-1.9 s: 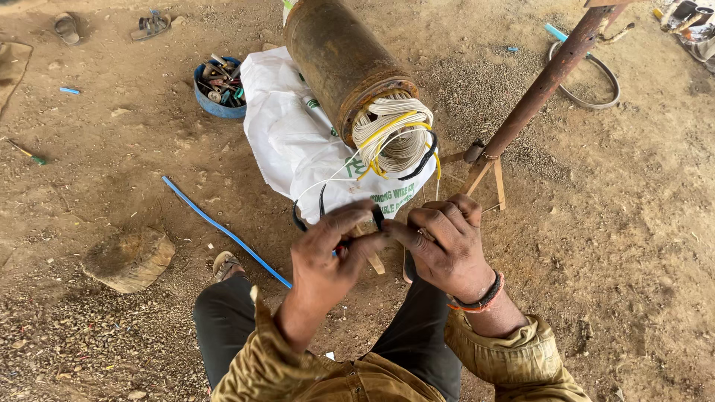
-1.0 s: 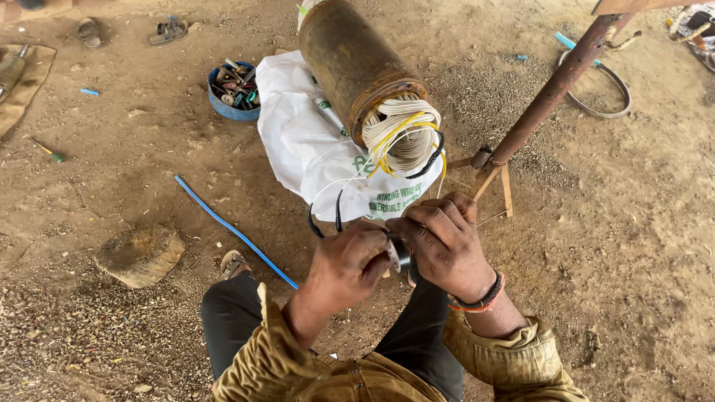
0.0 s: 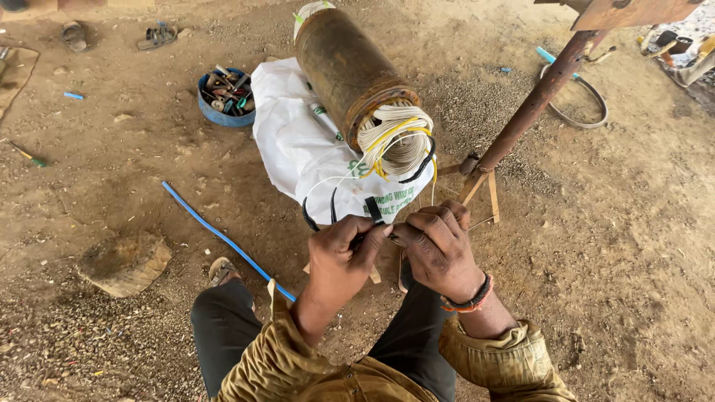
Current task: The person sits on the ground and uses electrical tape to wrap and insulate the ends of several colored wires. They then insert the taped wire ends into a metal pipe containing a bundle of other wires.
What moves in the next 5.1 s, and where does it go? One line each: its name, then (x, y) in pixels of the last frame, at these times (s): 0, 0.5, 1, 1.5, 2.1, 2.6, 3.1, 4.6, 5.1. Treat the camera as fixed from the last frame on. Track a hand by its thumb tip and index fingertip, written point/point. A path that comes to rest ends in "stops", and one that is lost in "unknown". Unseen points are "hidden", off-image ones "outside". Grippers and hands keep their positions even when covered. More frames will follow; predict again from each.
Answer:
black electrical tape roll: (374, 210) (391, 254) (382, 221) (373, 219) (390, 267) (385, 260) (366, 230) (432, 245) (407, 235)
blue cable with spliced colored wires: (369, 234) (375, 236) (374, 239) (367, 240) (375, 249) (374, 244) (365, 250) (418, 246) (401, 250)
left hand: (383, 227)/(370, 235) (394, 274)/(376, 250) (370, 224)/(353, 205) (385, 239)/(374, 232) (391, 266)/(382, 239) (390, 280)/(372, 239) (380, 245)/(367, 241) (435, 254)/(421, 228) (427, 291)/(399, 225)
right hand: (407, 242)/(398, 229) (401, 243)/(390, 221) (405, 242)/(395, 225) (405, 241)/(396, 228) (402, 253)/(386, 232) (404, 251)/(392, 235) (401, 255)/(394, 235) (433, 234)/(432, 216) (436, 239)/(430, 229)

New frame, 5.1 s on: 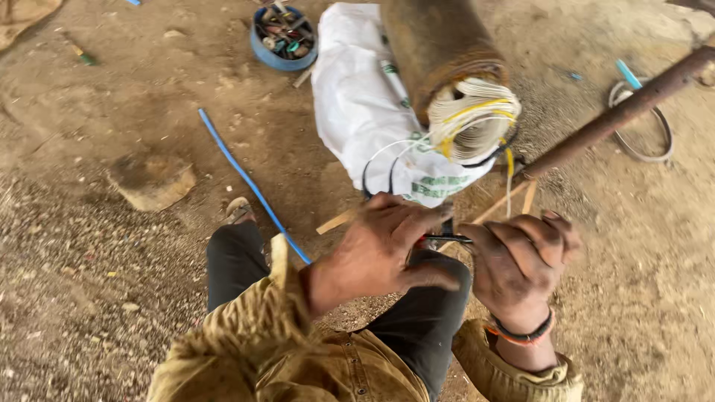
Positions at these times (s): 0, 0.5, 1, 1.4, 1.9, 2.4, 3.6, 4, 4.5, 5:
black electrical tape roll: (446, 224) (413, 213) (420, 266) (410, 209) (416, 261) (412, 204) (428, 242) (428, 228) (457, 221) (454, 245)
blue cable with spliced colored wires: (433, 238) (402, 234) (420, 242) (397, 229) (407, 238) (403, 229) (402, 247) (409, 232) (439, 246) (453, 226)
left hand: (449, 285)/(440, 212) (426, 238)/(410, 228) (412, 255)/(419, 233) (423, 234)/(400, 231) (401, 250)/(409, 230) (425, 228)/(405, 222) (407, 267)/(411, 255) (405, 244)/(416, 228) (440, 257)/(444, 243) (445, 241)/(453, 218)
right hand: (470, 236)/(468, 225) (437, 244)/(439, 229) (447, 246)/(445, 229) (440, 249)/(443, 232) (442, 247)/(444, 226) (444, 246)/(443, 230) (408, 253)/(417, 238) (431, 226)/(441, 236) (442, 238)/(457, 227) (465, 258)/(463, 236)

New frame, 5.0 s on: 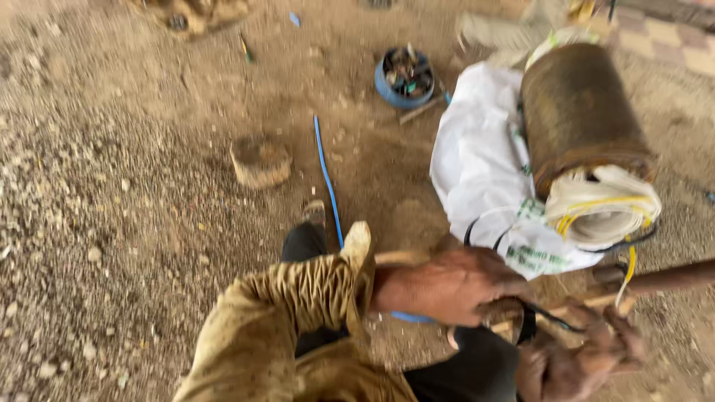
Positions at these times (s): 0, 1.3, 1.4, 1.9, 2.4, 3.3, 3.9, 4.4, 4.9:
black electrical tape roll: (525, 325) (497, 294) (490, 313) (502, 289) (509, 281) (492, 302) (494, 292) (521, 279) (493, 307)
blue cable with spliced colored wires: (530, 305) (501, 296) (491, 293) (485, 293) (486, 297) (493, 289) (477, 293) (486, 288) (484, 278)
left hand: (516, 317)/(532, 297) (465, 289)/(494, 279) (467, 291)/(490, 279) (475, 295)/(490, 284) (479, 307)/(493, 295) (472, 288)/(490, 276) (470, 300)/(484, 286) (475, 300)/(488, 291) (474, 284)/(495, 273)
right hand: (535, 343)/(538, 320) (527, 298)/(521, 310) (504, 325)/(510, 320) (514, 288)/(512, 286) (500, 290)/(513, 299) (522, 307)/(523, 301) (493, 271)/(501, 279) (494, 296)/(518, 286) (478, 317)/(498, 306)

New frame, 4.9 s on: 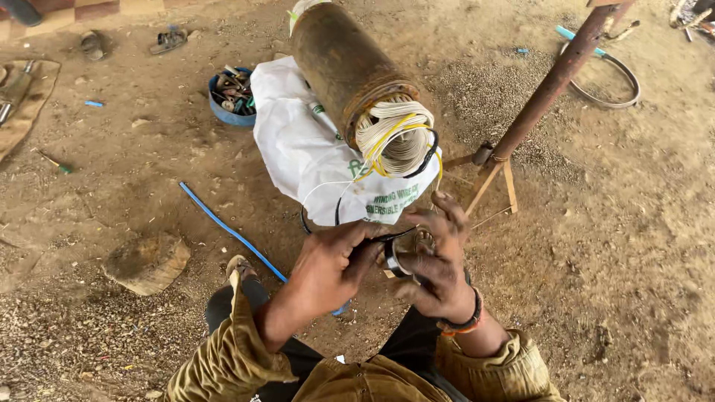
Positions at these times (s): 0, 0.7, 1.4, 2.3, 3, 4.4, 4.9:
black electrical tape roll: (394, 258) (404, 254) (417, 240) (414, 203) (410, 213) (459, 265) (455, 186)
blue cable with spliced colored wires: (378, 239) (385, 233) (389, 231) (400, 222) (401, 225) (377, 259) (308, 209)
left hand: (374, 248)/(382, 229) (382, 244)/(389, 230) (398, 242)/(401, 227) (407, 238)/(405, 226) (406, 244)/(407, 222) (380, 271)/(376, 245) (296, 223)/(297, 200)
right hand: (387, 276)/(399, 254) (397, 263)/(404, 250) (407, 263)/(407, 237) (406, 211)/(415, 217) (414, 203)/(423, 212) (476, 298)/(448, 278) (411, 202)/(399, 179)

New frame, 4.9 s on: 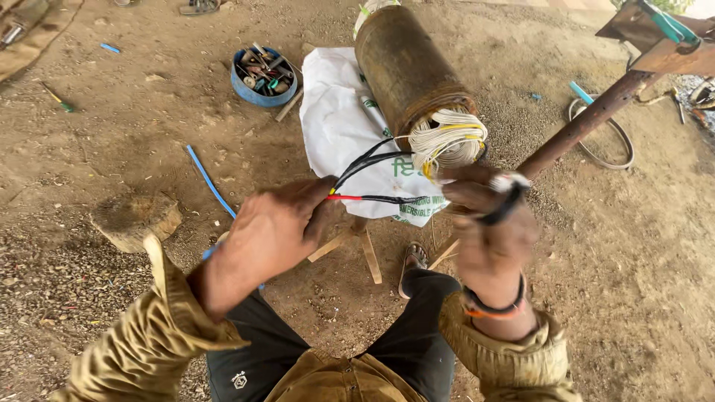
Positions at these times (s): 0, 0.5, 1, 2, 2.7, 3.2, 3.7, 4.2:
black electrical tape roll: (505, 198) (507, 98) (491, 271) (472, 231) (571, 162) (566, 121) (535, 72) (527, 150)
blue cable with spliced colored wires: (341, 194) (350, 136) (358, 199) (348, 220) (385, 165) (422, 161) (376, 118) (395, 127)
left hand: (327, 205)/(332, 183) (343, 151)/(332, 148) (354, 214)/(366, 218) (357, 230)/(358, 192) (388, 179)/(384, 114) (419, 181)/(421, 127) (368, 137)/(358, 100) (378, 141)/(364, 134)
right hand: (461, 204)/(451, 181) (472, 119)/(459, 105) (433, 241)/(439, 241) (466, 249)/(440, 240) (588, 183)/(559, 182) (589, 119)/(568, 124) (531, 82)/(506, 89) (494, 165)/(485, 146)

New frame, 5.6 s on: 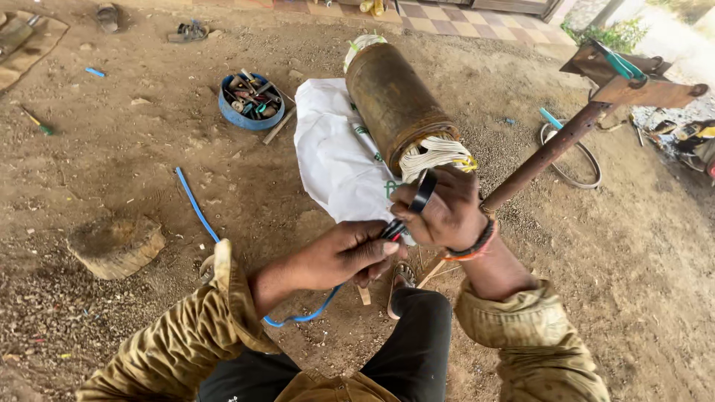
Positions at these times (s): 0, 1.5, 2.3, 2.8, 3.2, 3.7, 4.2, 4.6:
black electrical tape roll: (422, 191) (388, 279) (370, 246) (380, 255) (383, 284) (357, 261) (376, 253) (388, 269)
blue cable with spliced colored wires: (392, 232) (361, 266) (362, 263) (368, 261) (368, 261) (377, 268) (379, 283) (365, 264)
left hand: (392, 244)/(398, 259) (363, 299)/(364, 274) (353, 280)/(346, 239) (360, 278)/(364, 252) (356, 276)/(361, 253) (367, 290)/(369, 272) (372, 294)/(373, 277) (356, 276)/(356, 264)
right hand: (391, 202)/(399, 195) (375, 303)/(379, 285) (376, 277)/(375, 253) (378, 285)/(384, 242) (369, 310)/(376, 255) (375, 281)/(380, 253) (388, 291)/(367, 264) (379, 295)/(375, 252)

